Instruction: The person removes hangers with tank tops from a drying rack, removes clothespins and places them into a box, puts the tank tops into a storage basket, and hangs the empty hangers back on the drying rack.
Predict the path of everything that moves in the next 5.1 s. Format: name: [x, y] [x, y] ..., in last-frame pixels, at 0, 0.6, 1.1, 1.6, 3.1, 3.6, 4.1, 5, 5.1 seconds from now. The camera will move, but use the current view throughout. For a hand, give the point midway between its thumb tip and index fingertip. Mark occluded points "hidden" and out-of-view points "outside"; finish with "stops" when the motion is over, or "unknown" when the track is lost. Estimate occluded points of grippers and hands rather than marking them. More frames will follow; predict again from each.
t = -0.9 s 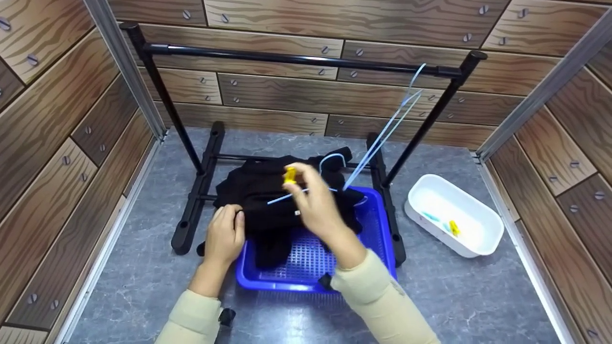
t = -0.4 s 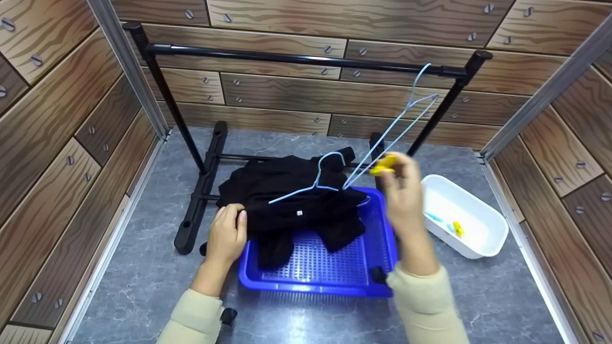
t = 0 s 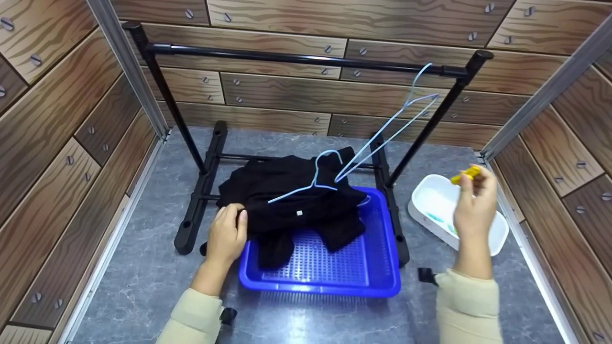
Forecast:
yellow clothespin: [466, 175] [483, 208] [471, 228] hidden [464, 235] stops
light blue wire hanger: [316, 192] [316, 192] [316, 192] [316, 192] [317, 200] [315, 201] [294, 195] [279, 189] [278, 189]
left hand: [256, 214] [255, 214] [257, 214] [258, 213] [272, 212] [276, 209] [257, 205] [250, 205] [249, 206]
right hand: [471, 175] [483, 209] [471, 232] [469, 223] [348, 200] [351, 204] [363, 204] [371, 207] [369, 209]

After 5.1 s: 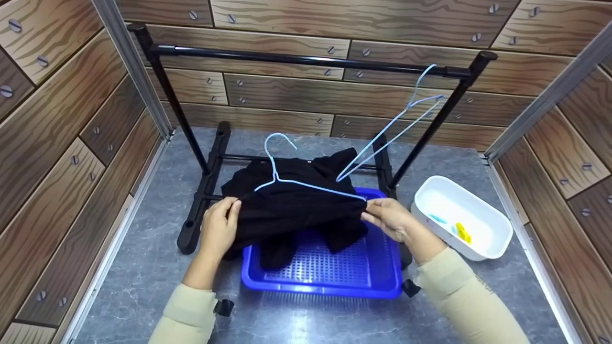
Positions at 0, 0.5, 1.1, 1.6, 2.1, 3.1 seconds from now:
light blue wire hanger: [280, 189] [289, 195] [308, 203] [328, 202] [347, 194] [315, 185]
left hand: [252, 206] [259, 206] [260, 210] [247, 211] [241, 211] [261, 192]
right hand: [371, 210] [370, 200] [379, 207] [400, 207] [420, 204] [406, 192]

